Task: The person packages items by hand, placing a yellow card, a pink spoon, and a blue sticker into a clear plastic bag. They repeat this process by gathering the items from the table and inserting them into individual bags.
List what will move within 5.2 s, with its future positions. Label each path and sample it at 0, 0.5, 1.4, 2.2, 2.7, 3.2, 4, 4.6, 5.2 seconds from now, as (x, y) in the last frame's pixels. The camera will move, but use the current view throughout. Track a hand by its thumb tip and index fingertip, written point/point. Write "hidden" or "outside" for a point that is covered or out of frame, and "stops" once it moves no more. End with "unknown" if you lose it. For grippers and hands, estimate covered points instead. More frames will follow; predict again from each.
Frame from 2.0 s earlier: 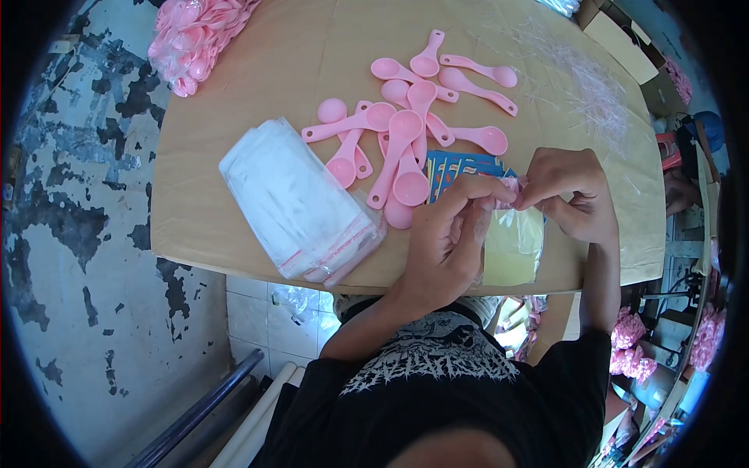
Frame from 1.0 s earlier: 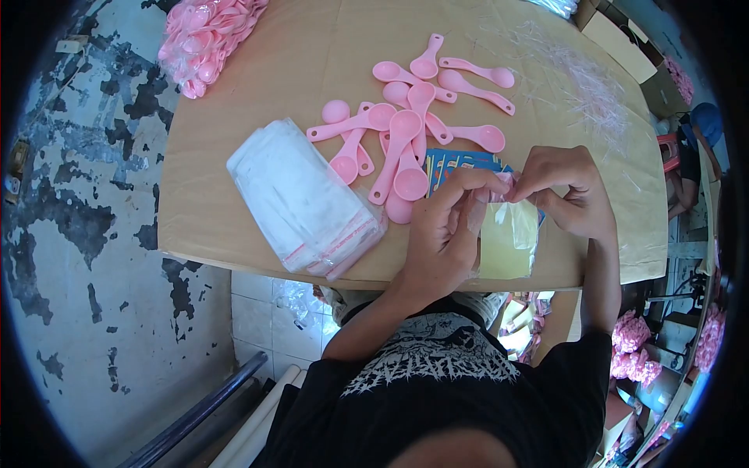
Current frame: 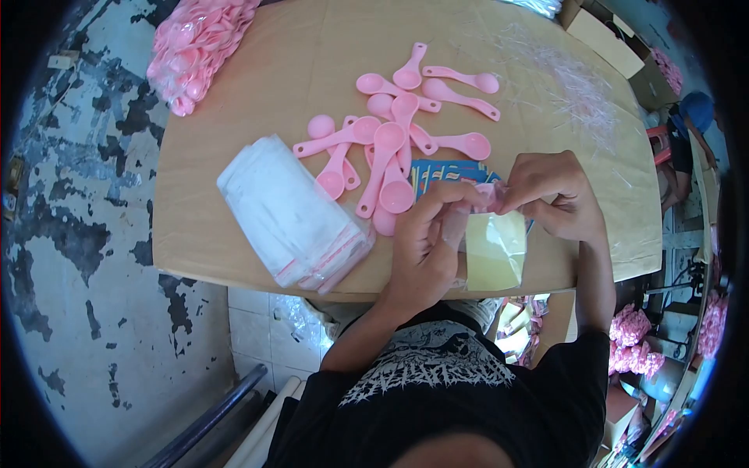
clear bag packed with card and pink spoon: (495, 239) (500, 237) (481, 224) (476, 228) (482, 220) (610, 297) hidden hidden hidden
left hand: (470, 208)/(481, 202) (464, 204)/(477, 198) (475, 201)/(465, 152) (471, 195)/(466, 163) (475, 211)/(475, 174) (381, 397)/(427, 374) (348, 306)/(361, 295) (327, 347)/(333, 339) (292, 321)/(287, 313)
right hand: (518, 202)/(501, 206) (526, 207)/(516, 209) (524, 203)/(510, 207) (520, 202)/(505, 204) (524, 194)/(514, 186) (633, 285)/(633, 266) (534, 320)/(528, 315) (530, 326)/(525, 322) (566, 303)/(565, 299)

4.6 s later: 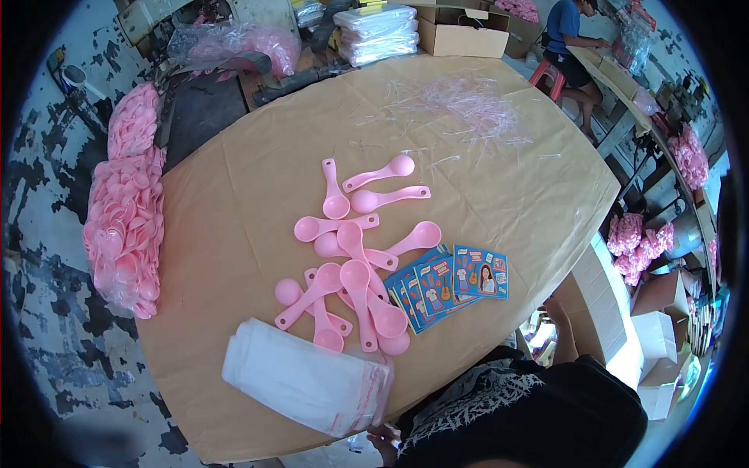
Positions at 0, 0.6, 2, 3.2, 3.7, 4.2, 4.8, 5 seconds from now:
clear plastic bag: hidden hidden hidden (203, 244) (206, 264) (186, 284) (243, 271) (265, 279)
blue printed card with yellow back: (481, 273) (481, 273) (481, 273) (479, 275) (421, 226) (326, 252) (256, 267) (250, 284)
left hand: (406, 455)/(405, 445) (362, 453)/(353, 449) (292, 387)/(293, 378) (258, 245)/(279, 216) (270, 261)/(278, 234) (261, 267)/(260, 230) (286, 260)/(253, 211) (202, 279)/(197, 218)
right hand: (547, 314)/(542, 314) (564, 274)/(561, 271) (358, 366)/(358, 342) (503, 277)/(494, 256) (455, 227)/(445, 228) (360, 257)/(349, 253) (300, 266)/(290, 258) (291, 278)/(305, 274)

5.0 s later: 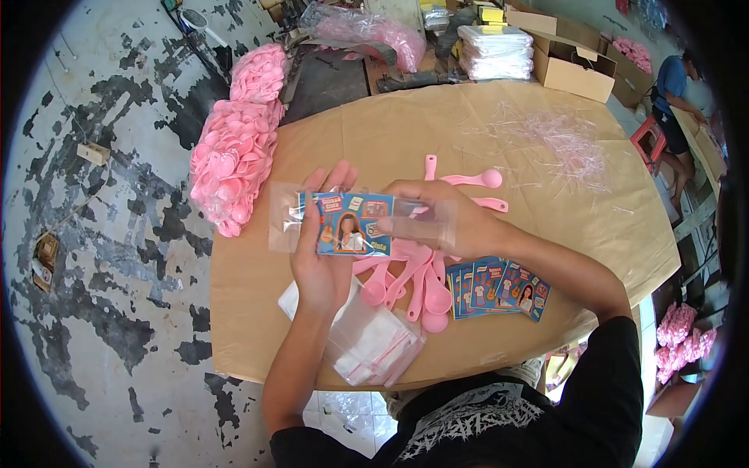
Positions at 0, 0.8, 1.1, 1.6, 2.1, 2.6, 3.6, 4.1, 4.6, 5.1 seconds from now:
clear plastic bag: (360, 222) (330, 214) (311, 206) (329, 204) (342, 221) (447, 180) (449, 268) (449, 255) (428, 224) (436, 226)
blue printed card with yellow back: (346, 223) (291, 218) (274, 214) (290, 215) (310, 231) (354, 253) (450, 295) (454, 282) (442, 253) (444, 250)
pink plastic spoon: (408, 269) (393, 290) (426, 184) (417, 165) (363, 207) (388, 224) (434, 257) (431, 243) (417, 219) (423, 210)
left hand: (317, 204)/(322, 164) (328, 210)/(312, 174) (303, 205)/(286, 174) (302, 204)/(294, 174) (351, 213)/(331, 188) (391, 217)/(369, 169) (425, 222)/(441, 215) (417, 208)/(436, 196) (407, 203)/(428, 199) (410, 200)/(425, 184)
right hand: (381, 227)/(390, 231) (409, 289)/(400, 279) (424, 209)/(419, 202) (452, 134)/(432, 155) (415, 199)/(408, 188) (463, 145)/(466, 147) (440, 211)/(435, 196) (502, 140)/(504, 135) (534, 129)/(531, 122) (442, 215)/(429, 200)

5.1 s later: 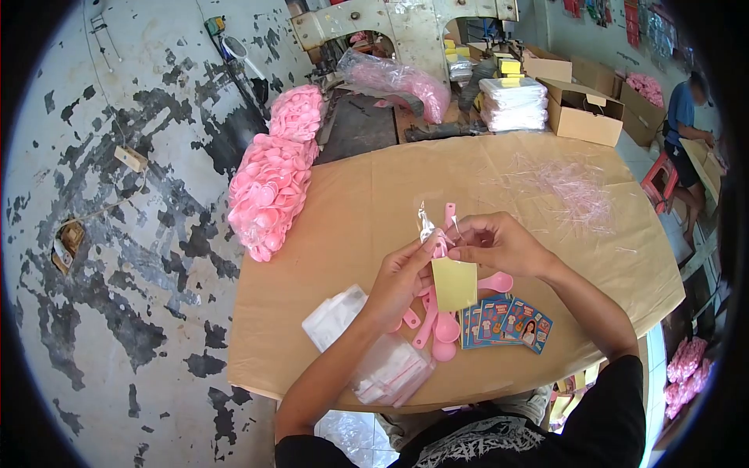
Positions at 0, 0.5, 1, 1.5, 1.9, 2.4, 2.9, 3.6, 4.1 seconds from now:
clear plastic bag: (449, 263) (448, 265) (451, 271) (442, 277) (442, 283) (509, 305) hidden hidden hidden
blue printed card with yellow back: (455, 284) (454, 285) (453, 281) (441, 285) (440, 289) (510, 314) hidden hidden hidden
left hand: (429, 240)/(443, 228) (425, 241)/(440, 232) (427, 244)/(438, 230) (416, 248)/(431, 240) (421, 256)/(426, 255) (410, 313)/(411, 277) (375, 382)/(375, 367) (397, 387)/(394, 356) (443, 326)/(440, 308)
right hand: (455, 254)/(445, 242) (455, 243)/(442, 235) (463, 241)/(445, 232) (475, 245)/(458, 244) (480, 248)/(464, 253) (514, 298)/(496, 273) (422, 351)/(428, 335) (452, 321)/(446, 317) (546, 321)/(547, 311)

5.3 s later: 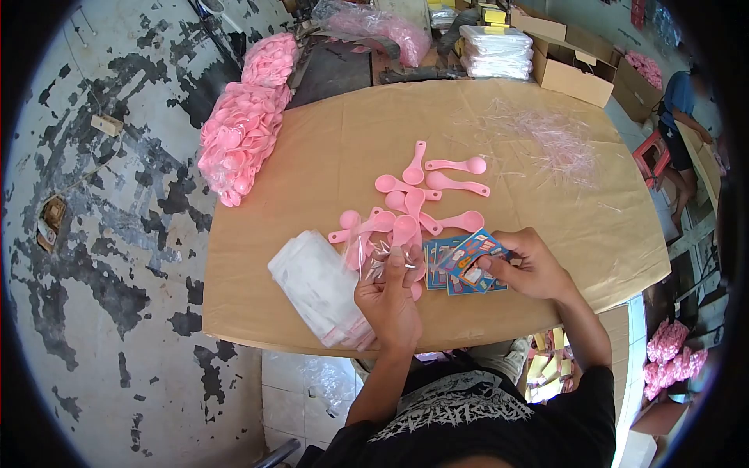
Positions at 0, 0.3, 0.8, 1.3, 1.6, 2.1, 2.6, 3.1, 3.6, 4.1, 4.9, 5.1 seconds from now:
clear plastic bag: (386, 257) (390, 253) (403, 258) (427, 267) (435, 276) (411, 286) (407, 313) (361, 297) (413, 270) (432, 234) (453, 268) (455, 266)
blue printed card with yellow back: (476, 261) (462, 255) (464, 258) (457, 269) (445, 278) (414, 288) (380, 321) (340, 303) (392, 270) (450, 269) (456, 289) (455, 289)
pink plastic spoon: (454, 184) (454, 184) (454, 184) (454, 184) (454, 184) (454, 184) (454, 184) (472, 166) (425, 270) (424, 243) (443, 264) (445, 268)
left hand: (395, 253)/(393, 241) (400, 254)/(396, 235) (420, 258)/(409, 233) (442, 271)/(439, 246) (459, 277)/(449, 241) (433, 283)/(430, 239) (432, 315)/(401, 275) (375, 302)/(329, 261) (400, 292)/(387, 232) (459, 272)/(439, 233) (416, 247)/(411, 218) (421, 248)/(412, 217)
right hand: (482, 262)/(471, 252) (470, 259)/(461, 247) (473, 262)/(463, 248) (474, 281)/(462, 268) (474, 284)/(460, 269) (451, 286)/(444, 279) (472, 277)/(463, 270) (494, 182)/(489, 175) (480, 255)/(470, 249) (457, 205)/(457, 187) (453, 223)/(448, 209) (455, 224)/(452, 210)

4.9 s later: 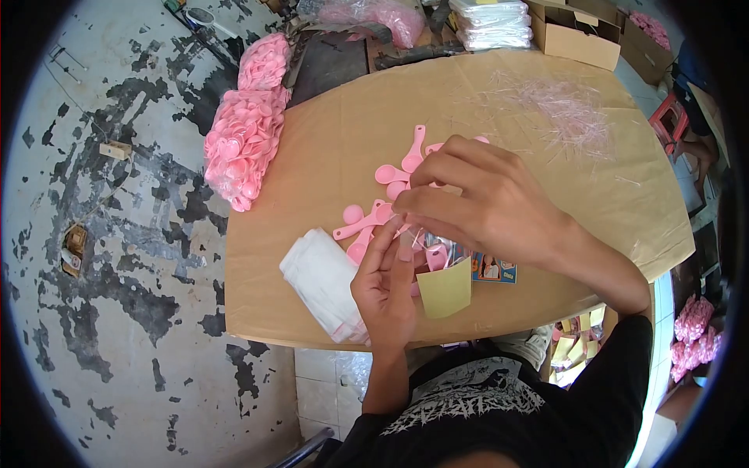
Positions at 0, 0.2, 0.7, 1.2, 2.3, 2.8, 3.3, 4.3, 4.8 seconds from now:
clear plastic bag: (440, 267) (442, 265) (446, 283) (433, 286) (420, 271) (436, 272) (446, 271) (441, 274) (506, 289)
blue printed card with yellow back: (445, 289) (444, 289) (445, 310) (433, 312) (428, 296) (445, 294) (448, 284) (442, 286) (508, 304)
pink plastic spoon: (437, 260) (440, 264) (445, 283) (435, 284) (416, 263) (431, 254) (440, 255) (439, 249) (500, 266)
left hand: (401, 246)/(396, 215) (408, 247)/(398, 214) (421, 269)/(411, 231) (409, 270)/(401, 232) (387, 262)/(388, 239) (402, 258)/(412, 241) (418, 257)/(427, 240) (431, 268)/(421, 274) (366, 311)/(353, 287)
right hand: (435, 220)/(426, 207) (438, 221)/(431, 207) (439, 226)/(435, 213) (429, 236)/(424, 224) (564, 110)/(552, 92) (454, 259)/(440, 242) (461, 251)/(443, 237) (488, 239)/(468, 241) (514, 278)/(494, 261)

